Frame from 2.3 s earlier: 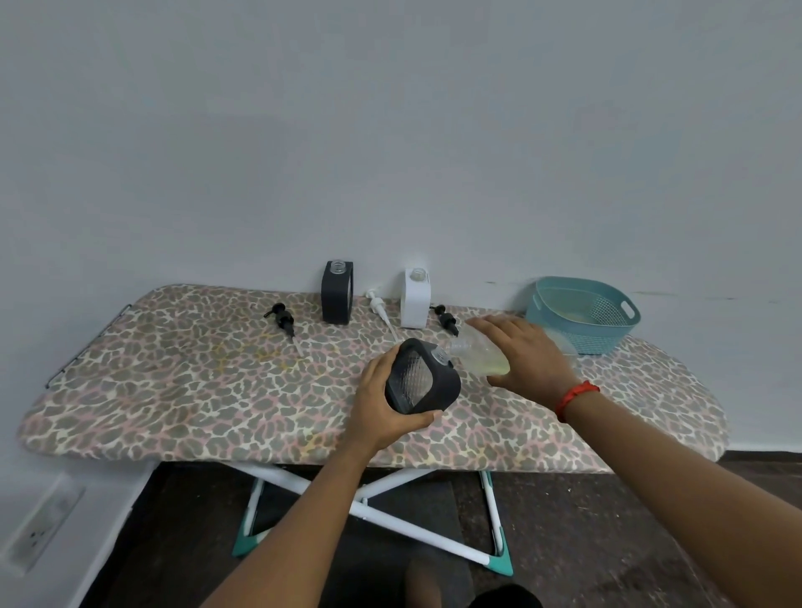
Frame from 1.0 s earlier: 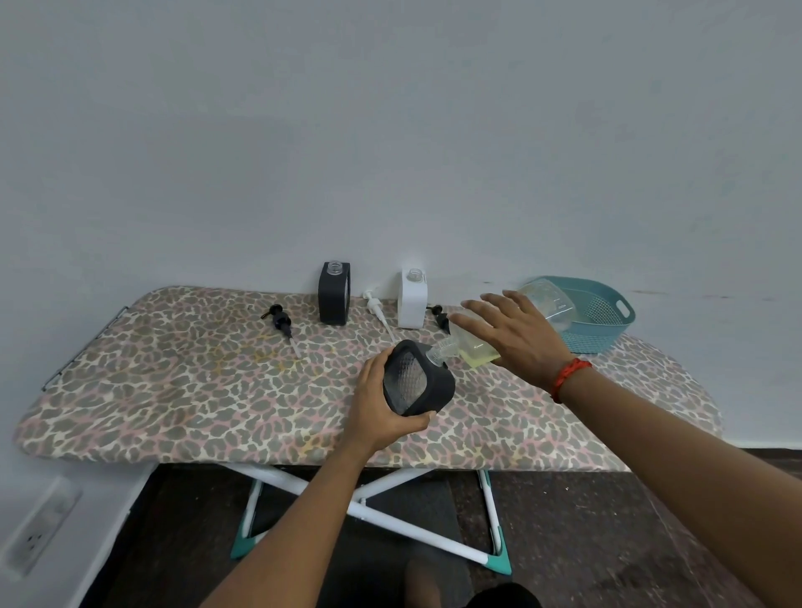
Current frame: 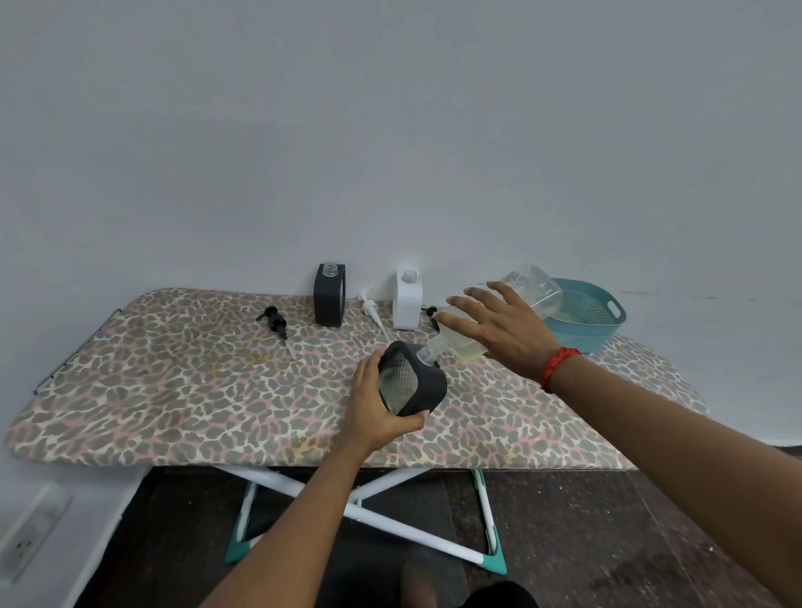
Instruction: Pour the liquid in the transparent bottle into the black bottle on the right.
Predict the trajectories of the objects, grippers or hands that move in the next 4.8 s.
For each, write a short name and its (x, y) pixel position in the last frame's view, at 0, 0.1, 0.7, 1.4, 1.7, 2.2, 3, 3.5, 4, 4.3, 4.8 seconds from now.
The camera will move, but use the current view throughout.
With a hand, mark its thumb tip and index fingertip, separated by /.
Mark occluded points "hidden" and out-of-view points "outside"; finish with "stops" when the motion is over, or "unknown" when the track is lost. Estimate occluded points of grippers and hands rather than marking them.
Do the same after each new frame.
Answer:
transparent dish soap bottle: (495, 315) (495, 314) (488, 305) (456, 286) (448, 281) (452, 270) (450, 283) (468, 297) (547, 360) (541, 367) (553, 371)
black square bottle: (412, 380) (412, 380) (408, 378) (399, 377) (398, 376) (399, 375) (398, 376) (397, 375) (392, 382) (390, 380) (463, 322)
left hand: (426, 413)/(381, 351) (427, 414)/(382, 353) (432, 413)/(384, 350) (428, 408)/(375, 351) (428, 408)/(375, 351) (426, 408)/(375, 352) (429, 408)/(372, 352) (431, 407)/(372, 352) (425, 416)/(375, 368) (426, 407)/(393, 385) (493, 351)/(472, 335)
right hand: (493, 343)/(446, 310) (492, 341)/(445, 310) (477, 320)/(433, 309) (443, 313)/(401, 310) (440, 311)/(395, 310) (441, 304)/(393, 299) (437, 313)/(394, 307) (450, 318)/(405, 302) (517, 350)/(561, 321) (512, 388)/(551, 352) (519, 394)/(561, 364)

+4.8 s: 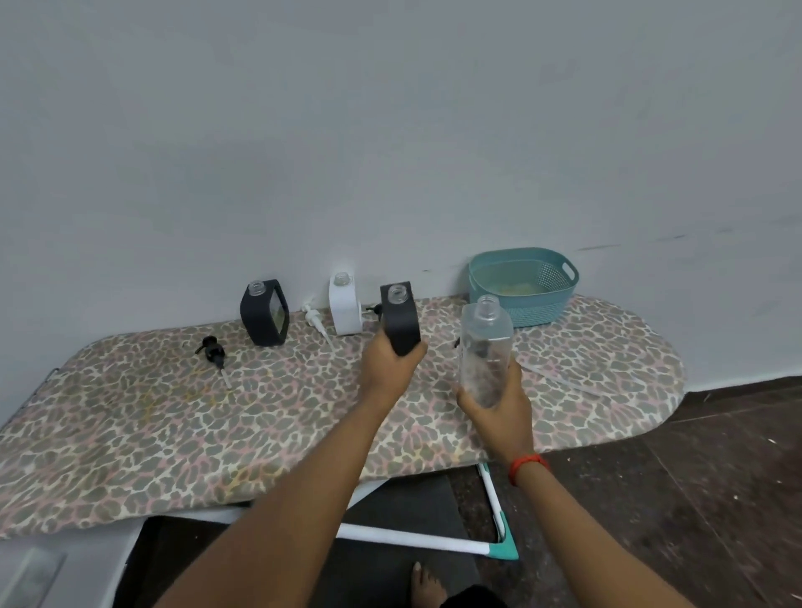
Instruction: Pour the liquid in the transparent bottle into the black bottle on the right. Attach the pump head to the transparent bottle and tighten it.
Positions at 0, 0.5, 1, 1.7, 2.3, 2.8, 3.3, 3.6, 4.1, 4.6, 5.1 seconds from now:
transparent dish soap bottle: (485, 356) (481, 358) (482, 357) (399, 363) (386, 361) (339, 336) (295, 399) (269, 364) (201, 340) (221, 324) (233, 350)
black square bottle: (400, 317) (421, 290) stops
black pump head with long tube: (457, 343) (457, 343) (457, 343) (457, 343) (470, 347) (441, 78) outside (252, 16) (83, 53) (104, 45) (113, 60)
left hand: (426, 344)/(406, 330) (443, 309)/(423, 296) (434, 316)/(409, 308) (422, 380)/(374, 342) (406, 379)/(368, 343) (369, 374)/(306, 301) (331, 454)/(259, 354) (316, 419)/(214, 307) (265, 389)/(116, 254) (275, 365)/(149, 236) (276, 385)/(176, 255)
right hand: (453, 386)/(493, 347) (458, 391)/(496, 355) (455, 390)/(499, 356) (428, 374)/(417, 367) (479, 347)/(477, 344) (415, 93)/(438, 100) outside (210, 37)/(264, 65) (11, 124)/(147, 82) (139, 104)/(147, 42) (127, 108)/(128, 80)

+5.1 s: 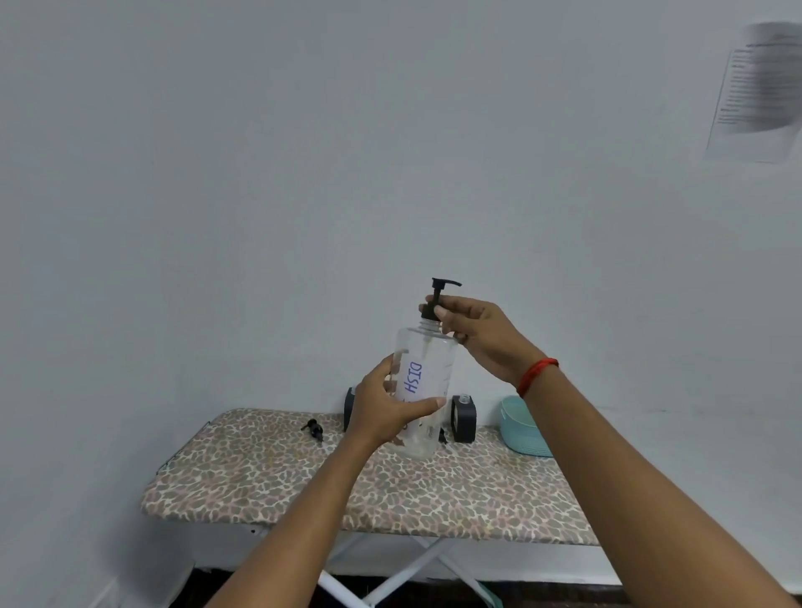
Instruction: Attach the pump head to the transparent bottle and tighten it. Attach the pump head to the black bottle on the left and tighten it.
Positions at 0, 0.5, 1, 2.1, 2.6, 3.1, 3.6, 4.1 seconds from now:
transparent dish soap bottle: (421, 386) (432, 393) (433, 397) (411, 405) (330, 408) (277, 421) stops
black pump head with long tube: (434, 305) (445, 310) (456, 316) (413, 327) (329, 348) (279, 374) stops
left hand: (440, 398)/(404, 351) (451, 404)/(416, 356) (455, 411)/(416, 360) (442, 450)/(386, 397) (356, 440)/(311, 409) (300, 448)/(260, 427) (299, 456)/(255, 441) (352, 476)/(338, 460)
right hand: (436, 314)/(427, 305) (439, 314)/(432, 311) (431, 318)/(438, 316) (409, 339)/(407, 328) (391, 414)/(394, 412) (381, 476)/(382, 480) (380, 477)/(381, 478) (376, 444)/(380, 447)

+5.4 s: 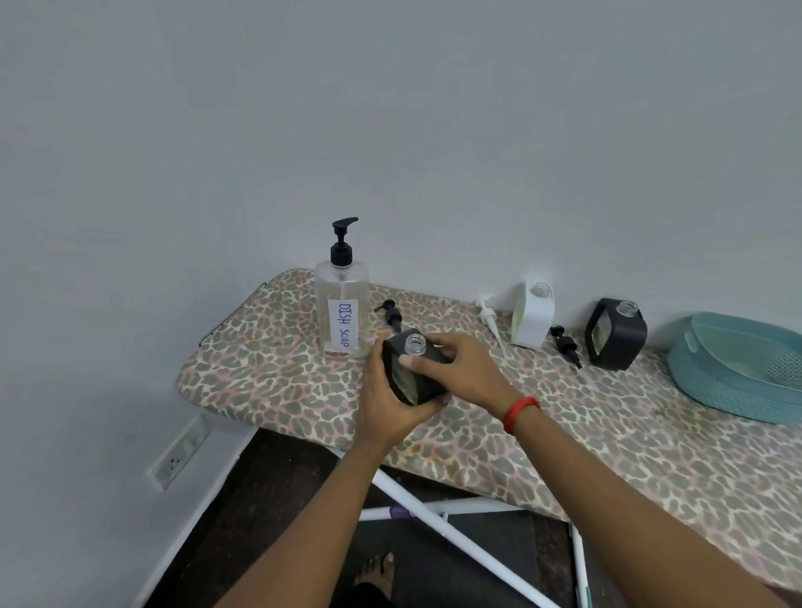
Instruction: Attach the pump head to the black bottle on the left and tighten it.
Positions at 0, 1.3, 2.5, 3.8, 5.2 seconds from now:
black square bottle: (416, 367) (454, 366) outside outside outside
black pump head with short tube: (392, 315) (485, 218) hidden hidden hidden
left hand: (449, 393)/(389, 337) (490, 405)/(428, 336) unknown
right hand: (403, 358)/(407, 351) (474, 225)/(478, 225) unknown

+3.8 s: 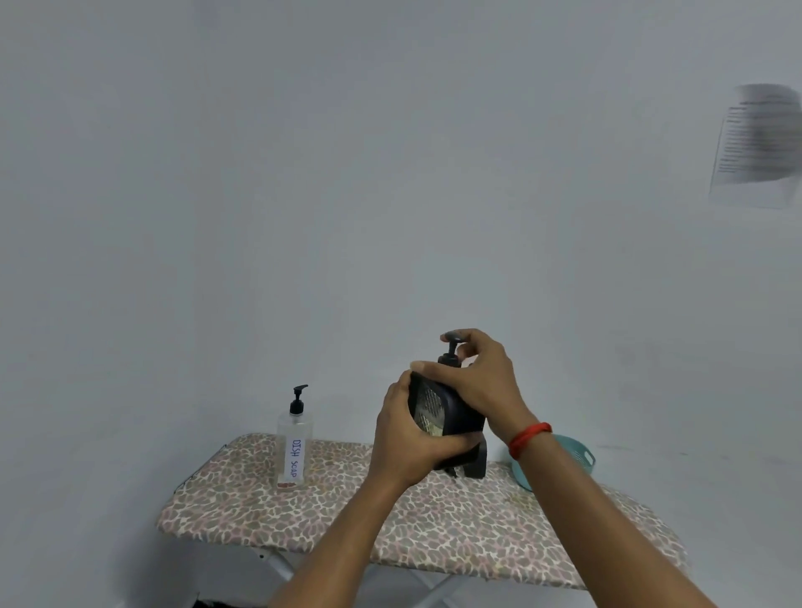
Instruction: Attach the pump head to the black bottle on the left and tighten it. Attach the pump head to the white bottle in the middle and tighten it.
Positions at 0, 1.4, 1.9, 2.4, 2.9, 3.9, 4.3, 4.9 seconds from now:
black square bottle: (446, 415) (440, 414) (440, 424) (428, 426) (395, 433) (358, 440) stops
black pump head with short tube: (451, 353) (447, 365) (443, 371) (425, 373) (401, 399) (361, 414) stops
left hand: (478, 433)/(435, 370) (475, 434)/(430, 376) (467, 446)/(425, 384) (446, 436)/(423, 388) (399, 451)/(390, 418) (362, 450)/(354, 433) (382, 487)/(380, 470) (382, 497)/(387, 492)
right hand: (415, 361)/(440, 338) (439, 348)/(456, 326) (433, 354)/(438, 346) (452, 387)/(425, 396) (421, 400)/(404, 414) (380, 403)/(376, 425) (412, 428)/(424, 433) (412, 436)/(424, 439)

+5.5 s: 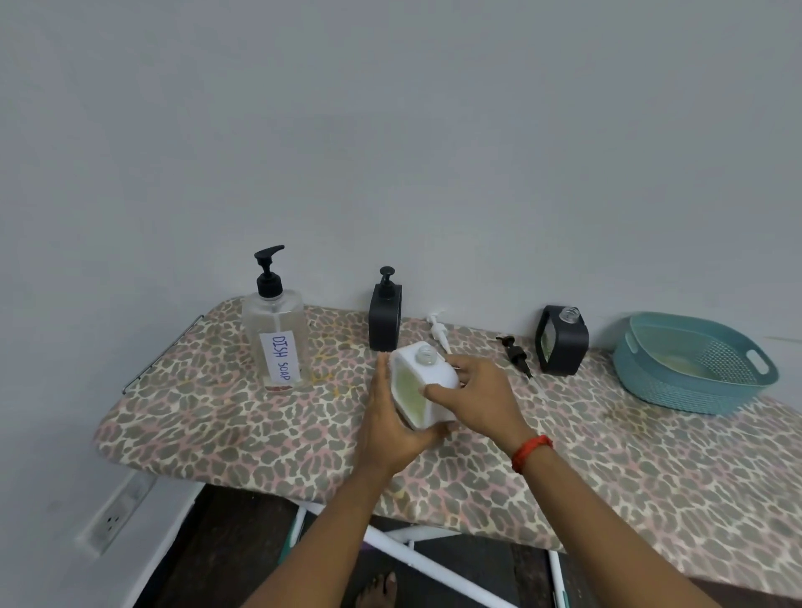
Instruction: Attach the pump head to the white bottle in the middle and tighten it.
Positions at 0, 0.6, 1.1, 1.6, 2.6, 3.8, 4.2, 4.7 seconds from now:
white square bottle: (422, 386) (421, 395) (424, 399) (476, 448) (690, 553) hidden hidden hidden
white pump head: (439, 331) (437, 324) (458, 314) (555, 283) (722, 300) outside outside outside
left hand: (453, 426)/(384, 360) (446, 433)/(394, 366) (454, 438)/(393, 374) (528, 501)/(425, 388) outside/(506, 321) outside/(701, 390) outside/(723, 387) outside/(732, 430)
right hand: (424, 390)/(431, 366) (430, 329)/(448, 327) (450, 320)/(455, 322) (540, 296)/(552, 285) (681, 355)/(694, 317) outside (788, 406)/(801, 212) (766, 481)/(798, 247)

